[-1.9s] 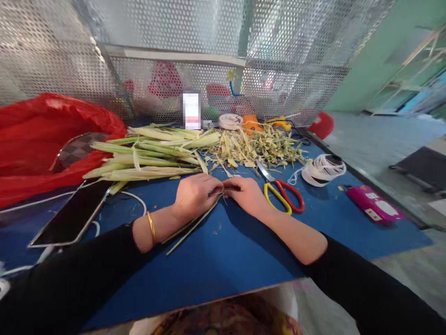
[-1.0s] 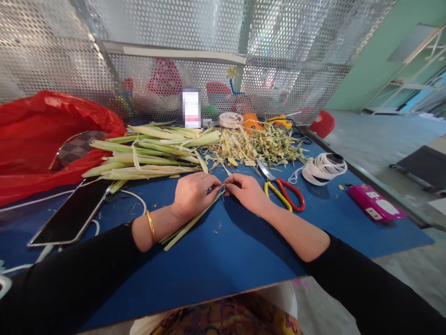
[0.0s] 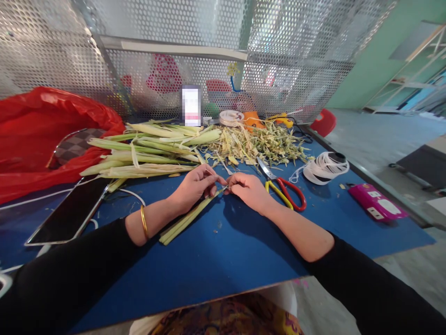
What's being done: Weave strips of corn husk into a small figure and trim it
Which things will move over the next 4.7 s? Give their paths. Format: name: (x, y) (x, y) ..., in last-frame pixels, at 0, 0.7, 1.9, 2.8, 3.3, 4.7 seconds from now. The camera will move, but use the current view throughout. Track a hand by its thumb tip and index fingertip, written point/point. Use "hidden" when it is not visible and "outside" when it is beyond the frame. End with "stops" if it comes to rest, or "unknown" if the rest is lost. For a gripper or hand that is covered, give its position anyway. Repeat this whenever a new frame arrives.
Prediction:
bunch of corn husk strips: (201, 207) (202, 211) (199, 215) (203, 218) (206, 222) (178, 216)
red and yellow handled scissors: (279, 186) (279, 186) (279, 186) (279, 186) (279, 186) (269, 186)
left hand: (221, 176)/(218, 181) (220, 180)/(218, 185) (218, 181)/(216, 185) (221, 181)/(221, 183) (227, 197)/(228, 195) (204, 169)/(197, 173)
right hand: (233, 189)/(230, 194) (234, 185)/(234, 187) (229, 186)/(232, 189) (219, 191)/(224, 199) (227, 184)/(227, 191) (279, 194)/(277, 186)

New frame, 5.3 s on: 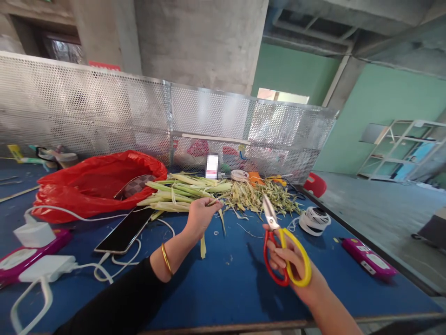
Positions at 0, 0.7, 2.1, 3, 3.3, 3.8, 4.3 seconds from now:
bunch of corn husk strips: (203, 236) (204, 240) hidden (228, 213) (230, 220) stops
red and yellow handled scissors: (280, 244) (246, 261) (276, 240) (284, 236) stops
right hand: (277, 249)/(270, 231) (260, 234)/(230, 242) (279, 246)/(275, 237) (228, 222)/(233, 233) (231, 219)/(233, 231) (245, 211)/(240, 215) (237, 220)/(237, 225)

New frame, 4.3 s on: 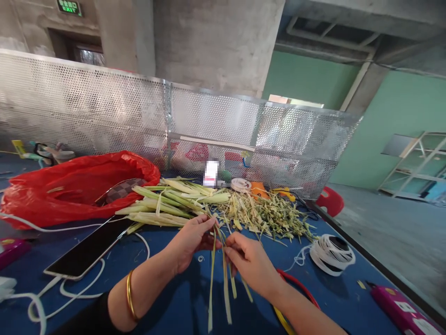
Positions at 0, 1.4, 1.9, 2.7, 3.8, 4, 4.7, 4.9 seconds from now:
bunch of corn husk strips: (220, 246) (223, 251) (223, 247) (226, 249) (232, 247) (232, 248) (226, 244) (221, 241)
left hand: (218, 219)/(217, 226) (227, 224)/(228, 231) (228, 225)/(228, 229) (228, 223)/(225, 232) (224, 238)/(224, 211) (224, 238)/(233, 219) (229, 234)/(233, 234) (225, 231)/(230, 228)
right hand: (227, 248)/(226, 254) (225, 243)/(232, 251) (235, 239)/(237, 250) (229, 242)/(229, 257) (232, 240)/(231, 253) (230, 242)/(230, 255) (246, 231)/(245, 240) (242, 232)/(242, 242)

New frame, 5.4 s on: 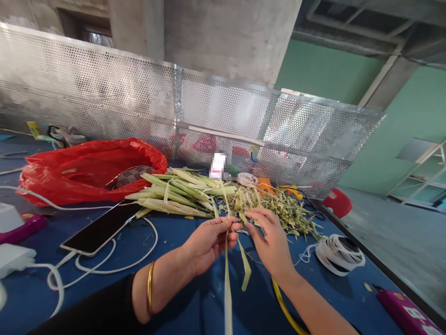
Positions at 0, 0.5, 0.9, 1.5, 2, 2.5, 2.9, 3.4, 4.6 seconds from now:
bunch of corn husk strips: (231, 231) (230, 234) (235, 238) (236, 243) (231, 243) (235, 237) (234, 246) (224, 241) (235, 243)
left hand: (233, 224)/(236, 221) (230, 221)/(232, 219) (240, 229)/(242, 226) (241, 236)/(243, 230) (231, 222)/(234, 216) (244, 238)/(247, 236) (244, 243)/(245, 241) unknown
right hand: (248, 223)/(244, 223) (235, 239)/(238, 251) (247, 224)/(241, 225) (247, 228)/(244, 234) (238, 238)/(241, 252) (250, 227)/(246, 221) (233, 244)/(230, 248) (231, 256)/(224, 255) (241, 245)/(235, 244)

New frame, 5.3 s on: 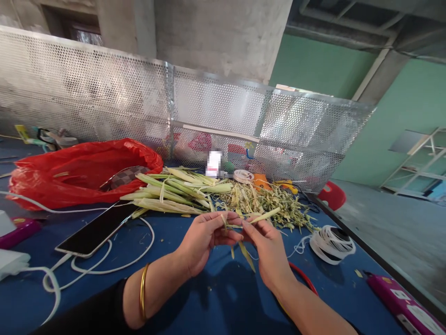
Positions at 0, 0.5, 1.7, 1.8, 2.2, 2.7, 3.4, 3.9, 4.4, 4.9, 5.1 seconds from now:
bunch of corn husk strips: (236, 227) (232, 231) (241, 232) (244, 231) (245, 227) (233, 221) (233, 225) (233, 228) (233, 227) (245, 254) (250, 252)
left hand: (228, 218)/(237, 217) (226, 213)/(232, 215) (247, 236)/(243, 239) (245, 236)/(245, 239) (254, 244)/(251, 236) (233, 222)/(232, 222) (233, 221)/(227, 221) (234, 220)/(228, 221) (238, 228)/(234, 227) (248, 255)/(251, 255) (251, 265)/(257, 266)
right hand: (245, 221)/(245, 227) (237, 224)/(238, 234) (245, 224)/(246, 230) (247, 223)/(247, 227) (247, 221)/(249, 226) (244, 225)/(241, 225) (243, 227)/(249, 254) (242, 239)/(250, 263) (239, 230)/(248, 254) (237, 229)/(244, 240) (248, 216)/(253, 228)

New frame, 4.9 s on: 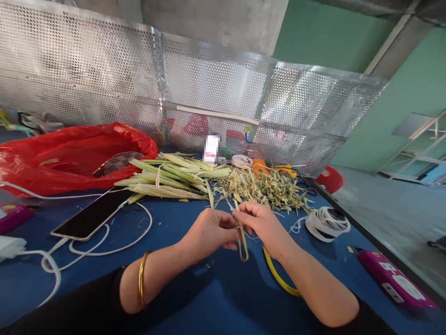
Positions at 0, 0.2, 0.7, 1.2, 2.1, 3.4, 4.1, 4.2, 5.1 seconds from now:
bunch of corn husk strips: (241, 234) (246, 233) (248, 235) (234, 223) (224, 215) (219, 220) (232, 233) (234, 233) (229, 219)
left hand: (243, 236)/(246, 236) (247, 244)/(252, 245) (255, 241)/(253, 247) (237, 210)/(237, 216) (229, 204)/(234, 200) (230, 202)/(227, 201) (245, 231)/(248, 239) (245, 228)/(248, 240) (234, 204)/(236, 201)
right hand: (232, 211)/(240, 221) (245, 199)/(249, 210) (254, 190)/(254, 196) (237, 210)/(233, 210) (227, 219)/(225, 228) (227, 224)/(230, 238) (232, 215)/(235, 219) (234, 214)/(238, 218) (225, 224)/(228, 232)

